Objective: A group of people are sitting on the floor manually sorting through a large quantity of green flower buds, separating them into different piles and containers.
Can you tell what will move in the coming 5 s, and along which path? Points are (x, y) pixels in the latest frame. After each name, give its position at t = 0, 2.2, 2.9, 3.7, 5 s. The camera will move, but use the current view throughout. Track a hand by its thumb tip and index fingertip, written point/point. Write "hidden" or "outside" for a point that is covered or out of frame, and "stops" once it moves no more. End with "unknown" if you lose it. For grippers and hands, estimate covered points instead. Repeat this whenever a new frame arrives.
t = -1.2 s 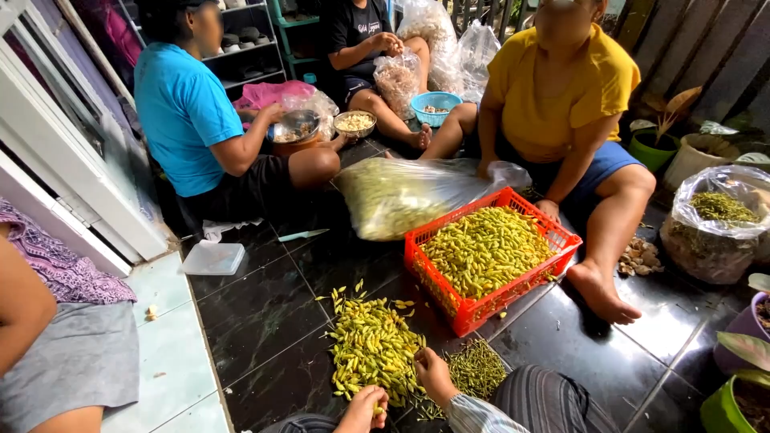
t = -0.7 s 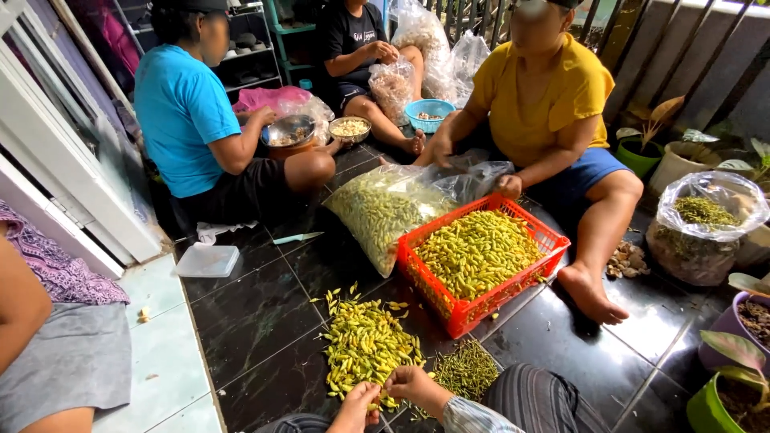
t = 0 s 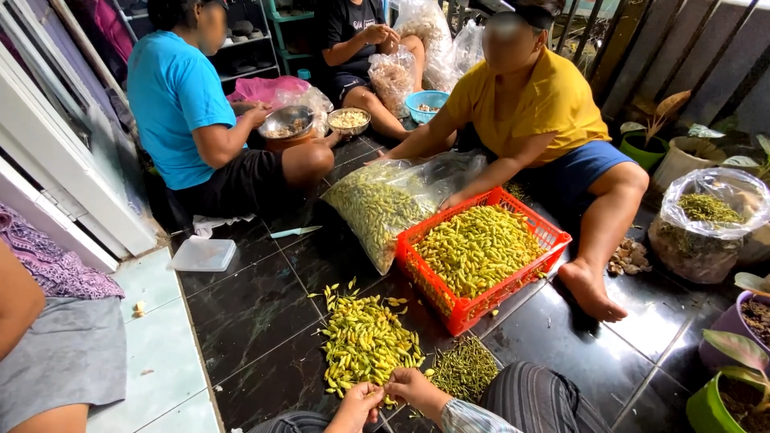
handful of green buds: (371, 410) (369, 398) hidden hidden (368, 392)
left hand: (382, 391)/(382, 394) (372, 385)/(385, 387) (383, 372)/(385, 381) (388, 387)/(389, 382) (387, 388)/(385, 389)
right hand: (386, 389)/(388, 391) (419, 379)/(407, 377) (385, 383)/(389, 378) (386, 384)/(390, 380) (388, 389)/(389, 390)

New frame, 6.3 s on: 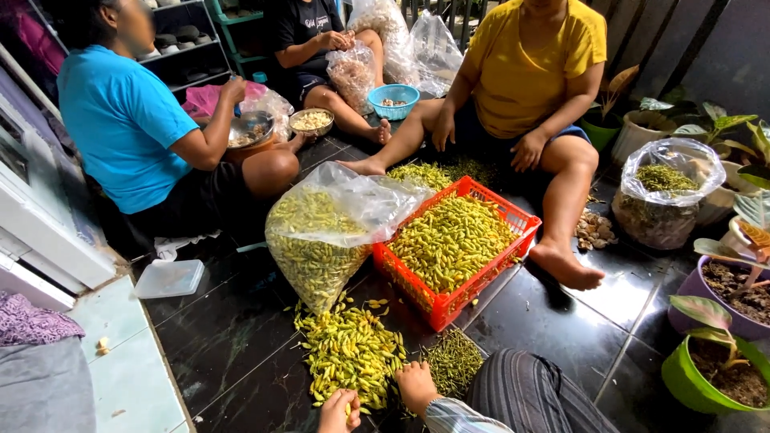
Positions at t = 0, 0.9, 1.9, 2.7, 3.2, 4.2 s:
handful of green buds: (348, 410) (349, 413) (354, 412) (355, 413) (356, 409) (329, 408)
left hand: (352, 390)/(355, 391) (354, 394)/(357, 391) (361, 387)/(361, 394) (363, 390)/(361, 395) (359, 390)/(363, 383) (333, 386)/(343, 386)
right hand: (407, 384)/(404, 379) (394, 378)/(392, 377) (365, 396)/(366, 396) (372, 391)/(371, 389) (403, 381)/(393, 369) (384, 379)/(383, 381)

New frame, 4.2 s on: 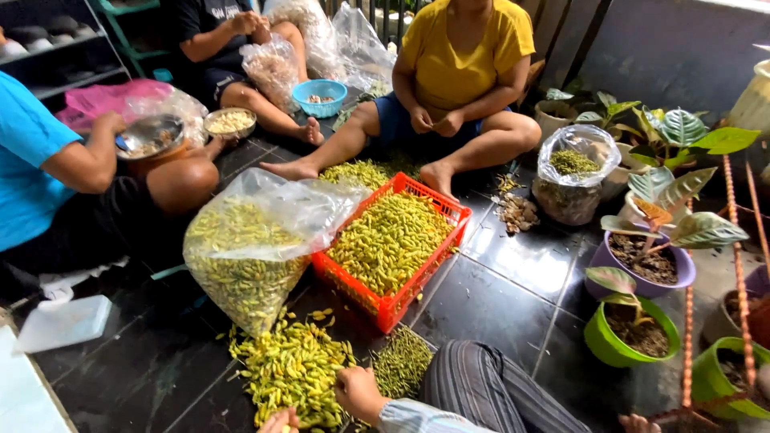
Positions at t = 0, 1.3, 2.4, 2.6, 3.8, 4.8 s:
handful of green buds: (286, 427) (306, 423) (310, 426) (308, 427) (311, 429) (321, 411)
left hand: (288, 403)/(299, 401) (316, 408)/(317, 410) (318, 411)/(322, 404) (312, 404)/(318, 403) (312, 403)/(317, 405) (329, 393)/(327, 397)
right hand: (340, 387)/(340, 389) (329, 415)/(328, 413) (365, 389)/(352, 380) (343, 406)/(333, 396) (347, 379)/(342, 379) (338, 395)/(336, 394)

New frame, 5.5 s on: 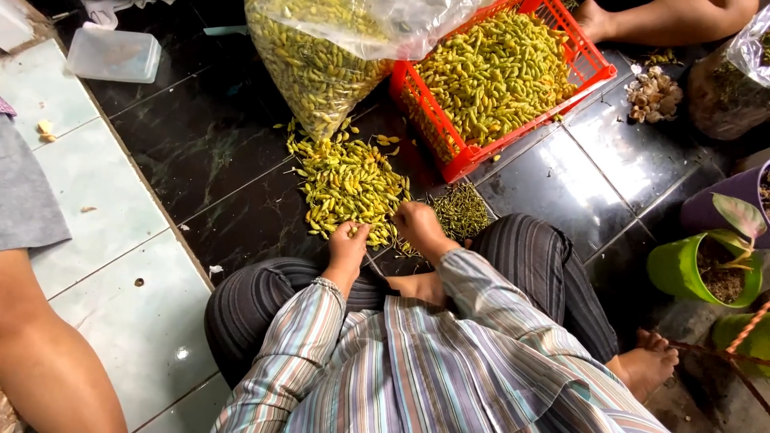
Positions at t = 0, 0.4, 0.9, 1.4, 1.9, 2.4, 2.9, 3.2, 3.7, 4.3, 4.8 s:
handful of green buds: (357, 236) (350, 244) (337, 252) (349, 249) (350, 245) (364, 238) (366, 240) (363, 246) (364, 244) (368, 237) (367, 235)
left hand: (366, 223)/(364, 228) (353, 227)/(350, 228) (341, 232)/(347, 229) (359, 232)/(364, 235) (363, 234)/(361, 241) (374, 222)/(373, 229) (368, 224)/(374, 229) (373, 226)/(375, 229) (379, 236)/(380, 235) (384, 235)/(377, 236) (368, 218)/(373, 225)
right hand: (398, 218)/(405, 219) (414, 214)/(414, 212) (405, 225)/(403, 218) (377, 227)/(374, 226) (370, 231)/(373, 233) (419, 209)/(420, 203) (413, 219)/(415, 216) (398, 219)/(401, 217) (386, 228)/(386, 229) (384, 227)/(389, 227) (422, 218)/(418, 219)

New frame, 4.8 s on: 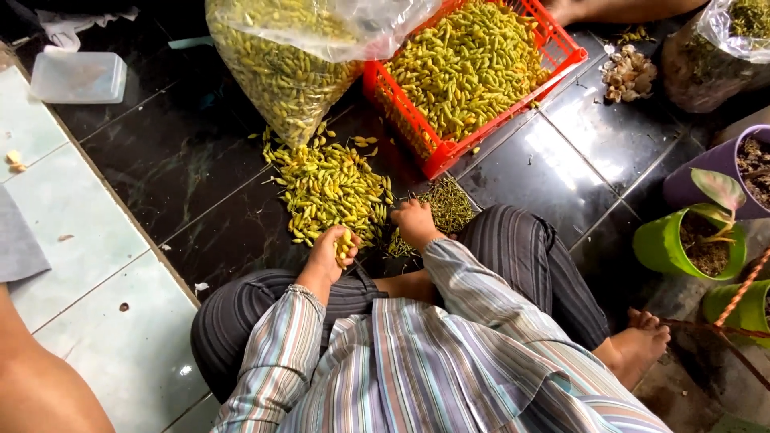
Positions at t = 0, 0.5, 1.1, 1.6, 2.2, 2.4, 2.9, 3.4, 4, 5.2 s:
left hand: (343, 227)/(349, 233) (353, 232)/(349, 237) (356, 241)/(356, 243) (340, 231)/(338, 236) (347, 228)/(345, 232) (347, 227)/(345, 230) (361, 233)/(362, 236) (362, 234)/(360, 237) (348, 232)/(345, 230) (367, 239)/(363, 238)
right hand: (401, 220)/(398, 221) (389, 226)/(393, 222) (373, 245)/(368, 241) (401, 218)/(401, 218) (391, 234)/(400, 229) (390, 225)/(394, 224) (363, 236)/(369, 233) (368, 235)/(373, 237) (395, 239)/(392, 238) (365, 234)/(370, 236)

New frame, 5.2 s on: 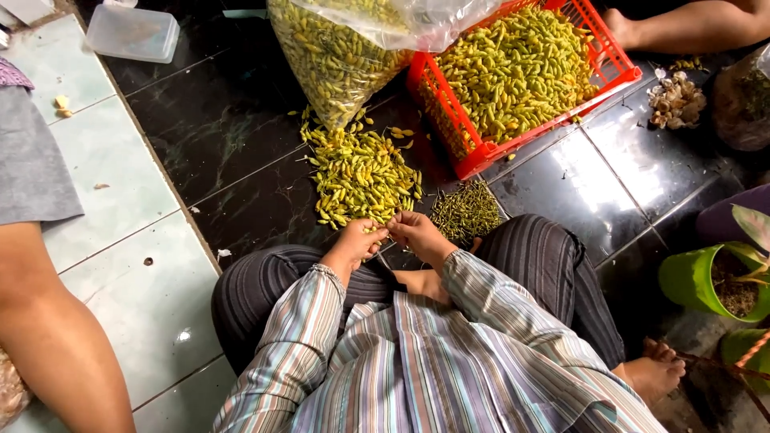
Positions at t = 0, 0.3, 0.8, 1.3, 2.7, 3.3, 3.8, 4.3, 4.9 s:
handful of green buds: (371, 235) (372, 237) (367, 236) (373, 239) (366, 238) (365, 242) (361, 247) (452, 131) (492, 88)
left hand: (388, 231)/(384, 230) (386, 228)/(382, 230) (375, 220)/(371, 223) (384, 235)/(384, 229) (377, 226)/(377, 227) (379, 232)/(381, 237) (375, 232)/(377, 237) (461, 103)/(459, 119) (459, 50)/(485, 60)
right hand: (388, 225)/(393, 227) (391, 218)/(394, 220) (396, 239)/(397, 235) (394, 239)/(395, 236) (386, 227)/(386, 227) (386, 226)/(388, 228) (422, 224)/(421, 222) (398, 237)/(406, 226) (408, 233)/(411, 222)

